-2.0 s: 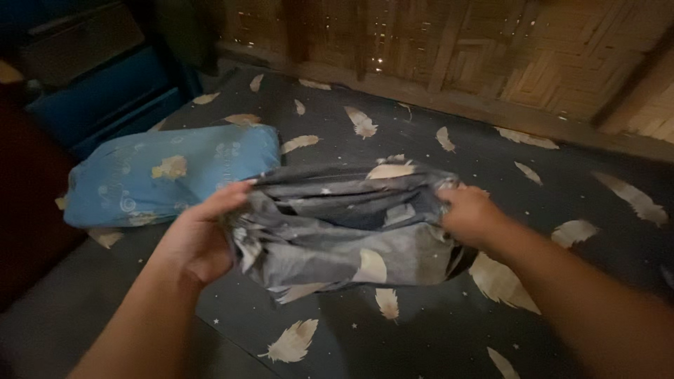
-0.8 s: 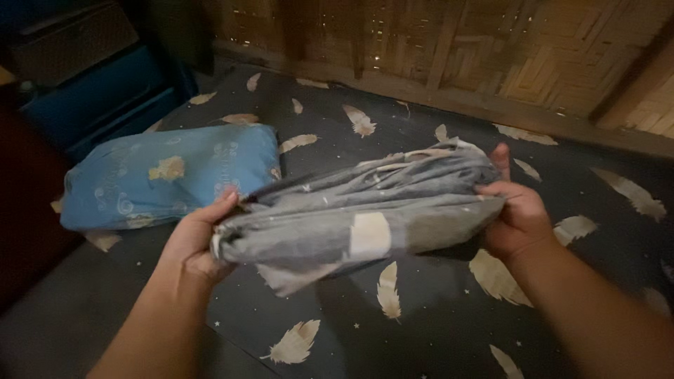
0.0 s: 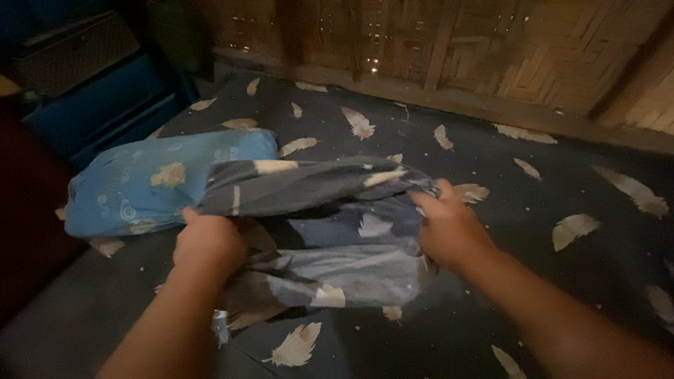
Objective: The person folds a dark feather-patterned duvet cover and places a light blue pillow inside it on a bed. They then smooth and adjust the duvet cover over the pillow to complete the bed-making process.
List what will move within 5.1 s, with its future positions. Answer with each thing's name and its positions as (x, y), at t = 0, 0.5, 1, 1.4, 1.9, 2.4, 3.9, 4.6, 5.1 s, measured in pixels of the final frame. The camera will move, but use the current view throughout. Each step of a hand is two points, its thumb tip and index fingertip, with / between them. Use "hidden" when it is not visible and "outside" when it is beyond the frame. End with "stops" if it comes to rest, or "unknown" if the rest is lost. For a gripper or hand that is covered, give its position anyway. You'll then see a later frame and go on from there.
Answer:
dark grey feather-patterned pillowcase: (321, 234) (339, 257) (346, 255) (341, 226) (363, 225) (384, 238) (366, 194) stops
light blue princess pillow: (168, 181) (168, 181) (168, 181) (168, 181) (168, 181) (201, 188) (245, 248) (382, 169) (444, 252)
left hand: (246, 227)/(186, 213) (244, 258)/(265, 240) (291, 256)/(272, 216) (285, 243)/(269, 209) (296, 238)/(287, 218) (240, 223)/(257, 238) (210, 276)/(259, 283) (343, 188)/(338, 176) (338, 264)/(337, 263)
right hand: (427, 224)/(410, 192) (433, 242)/(427, 234) (413, 256)/(417, 224) (413, 253)/(423, 223) (430, 245)/(449, 223) (445, 265)/(453, 245) (339, 224)/(325, 231) (533, 215)/(512, 218) (477, 252)/(466, 269)

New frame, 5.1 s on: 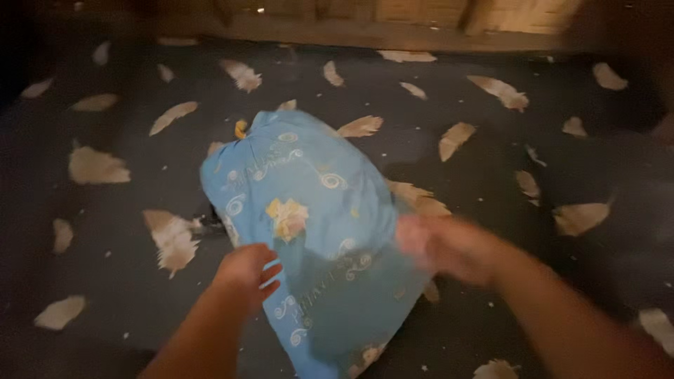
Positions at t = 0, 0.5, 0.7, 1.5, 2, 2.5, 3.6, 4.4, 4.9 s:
dark grey feather-patterned pillowcase: (211, 221) (211, 221) (211, 221) (211, 221) (211, 221) (211, 221) (322, 185) (301, 173) (326, 182)
light blue princess pillow: (316, 237) (316, 237) (316, 237) (355, 281) (385, 292) (418, 326) (425, 365) (383, 327) (377, 327)
left hand: (265, 251)/(267, 248) (260, 262)/(263, 263) (265, 249)/(266, 256) (259, 210)/(275, 223) (249, 193)/(273, 201) (300, 231)/(302, 234) (325, 208)/(327, 182) (295, 204)/(284, 197) (242, 209)/(270, 216)
right hand: (409, 218)/(403, 234) (407, 217)/(398, 223) (407, 222)/(403, 226) (432, 199)/(424, 220) (422, 195)/(414, 208) (409, 207)/(413, 209) (393, 232)/(402, 229) (349, 217)/(341, 167) (387, 199)/(401, 186)

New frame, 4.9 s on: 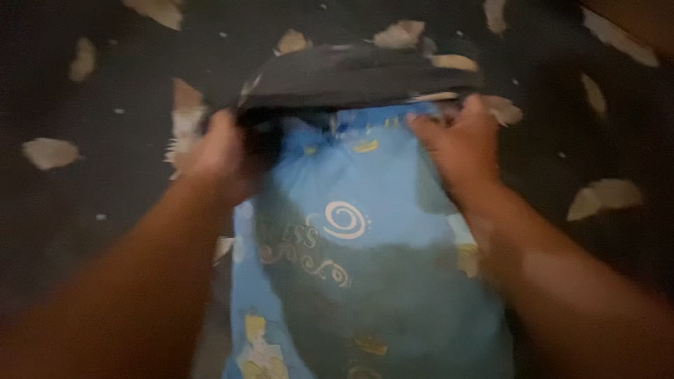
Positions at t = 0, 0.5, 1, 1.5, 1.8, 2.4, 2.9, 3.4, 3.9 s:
dark grey feather-patterned pillowcase: (358, 79) (341, 48) (338, 119) (328, 123) (300, 28) outside outside (306, 18) (370, 62)
light blue princess pillow: (363, 263) (362, 236) (373, 273) (364, 275) (350, 226) (314, 253) (330, 249) (309, 279) (313, 296)
left hand: (227, 98)/(262, 114) (218, 105)/(254, 133) (235, 192)/(272, 208) (241, 236)/(252, 251) (239, 176)/(194, 169) (277, 97)/outside (337, 149)/(320, 136) (312, 174)/(275, 128) (365, 201)/(363, 175)
right hand: (415, 126)/(436, 112) (489, 68)/(520, 49) (465, 138)/(470, 158) (421, 152)/(458, 146) (431, 90)/(450, 92) (340, 45)/(305, 32) (324, 96)/outside (297, 213)/(300, 200) (417, 39)/(443, 66)

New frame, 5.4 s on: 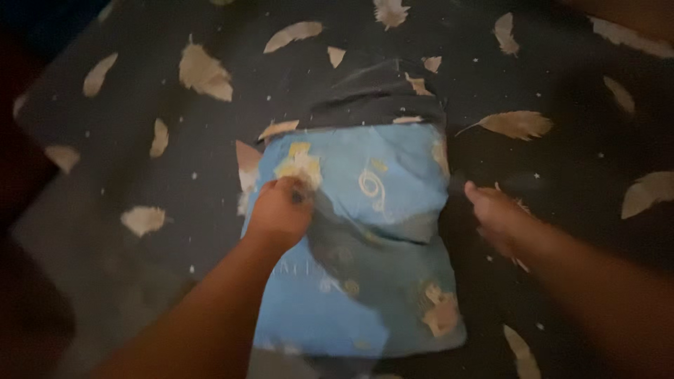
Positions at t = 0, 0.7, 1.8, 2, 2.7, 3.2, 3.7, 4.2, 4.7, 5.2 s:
dark grey feather-patterned pillowcase: (363, 100) (354, 89) (355, 132) (348, 143) (340, 106) (330, 78) (353, 59) (375, 109) (328, 99) (348, 126)
light blue princess pillow: (353, 221) (364, 239) (357, 250) (336, 253) (336, 229) (345, 221) (290, 207) (291, 252) (318, 204) (328, 232)
left hand: (306, 205)/(296, 182) (369, 123)/(357, 80) (335, 163)/(338, 164) (276, 151)/(273, 138) (331, 147)/(313, 144) (361, 160)/(353, 155) (367, 161)/(361, 146) (379, 223)/(370, 193) (269, 144)/(221, 134) (269, 174)/(260, 182)
right hand: (468, 188)/(473, 195) (367, 170)/(383, 140) (405, 181)/(390, 156) (398, 219)/(381, 204) (373, 137)/(386, 94) (339, 95)/(335, 85) (379, 107)/(366, 76) (390, 195)/(381, 174) (423, 197)/(431, 176) (441, 182)/(444, 178)

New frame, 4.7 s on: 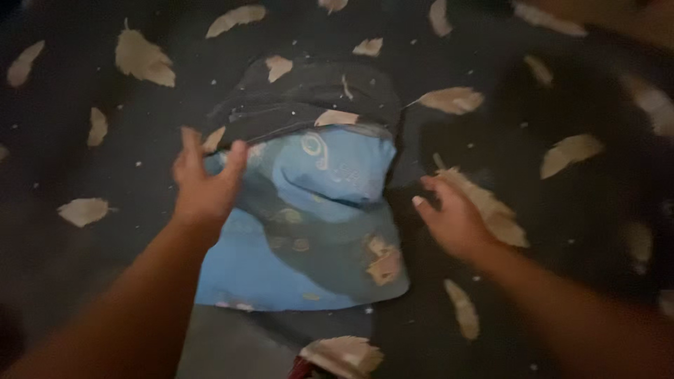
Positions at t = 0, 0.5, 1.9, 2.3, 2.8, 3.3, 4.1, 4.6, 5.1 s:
dark grey feather-patterned pillowcase: (311, 97) (334, 126) (332, 150) (328, 142) (325, 123) (275, 81) (226, 54) (374, 165) (374, 195)
light blue princess pillow: (305, 211) (317, 240) (312, 263) (311, 264) (315, 234) (296, 193) (276, 161) (257, 145) (261, 152)
left hand: (248, 150)/(196, 139) (250, 181)/(242, 190) (258, 225)/(233, 213) (259, 245)/(231, 219) (211, 196)/(214, 198) (215, 186)/(229, 185) (174, 177)/(203, 177) (115, 134)/(167, 127) (83, 129)/(134, 109)
right hand: (415, 198)/(422, 175) (433, 184)/(437, 178) (400, 234)/(399, 237) (390, 240)/(408, 238) (421, 191)/(415, 182) (427, 129)/(401, 120) (459, 72)/(428, 67) (411, 115)/(375, 99) (350, 191)/(372, 148)

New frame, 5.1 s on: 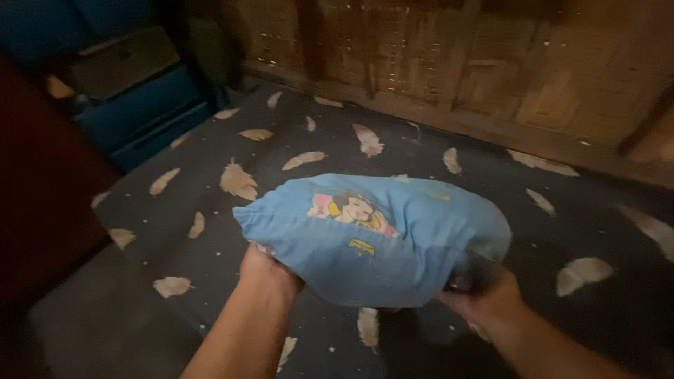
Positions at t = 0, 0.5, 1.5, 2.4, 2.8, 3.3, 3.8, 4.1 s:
dark grey feather-patterned pillowcase: (463, 282) (347, 295) (384, 272) (370, 230) (381, 224) (384, 238) (377, 273) (382, 274)
light blue princess pillow: (371, 237) (390, 226) (392, 186) (380, 296) (389, 296) (403, 330) (382, 375) outside
left hand: (272, 203)/(296, 196) (258, 199)/(289, 184) (264, 213)/(291, 217) (282, 298)/(276, 298) (277, 259)/(284, 255) (336, 314)/(327, 304) (283, 360)/(266, 342) (323, 378)/(315, 367)
right hand: (436, 281)/(450, 249) (436, 248)/(435, 244) (541, 208)/(549, 199) (496, 235)/(498, 234) (500, 225)/(498, 237) (482, 247)/(470, 246) (468, 325)/(456, 315) (472, 361)/(473, 339)

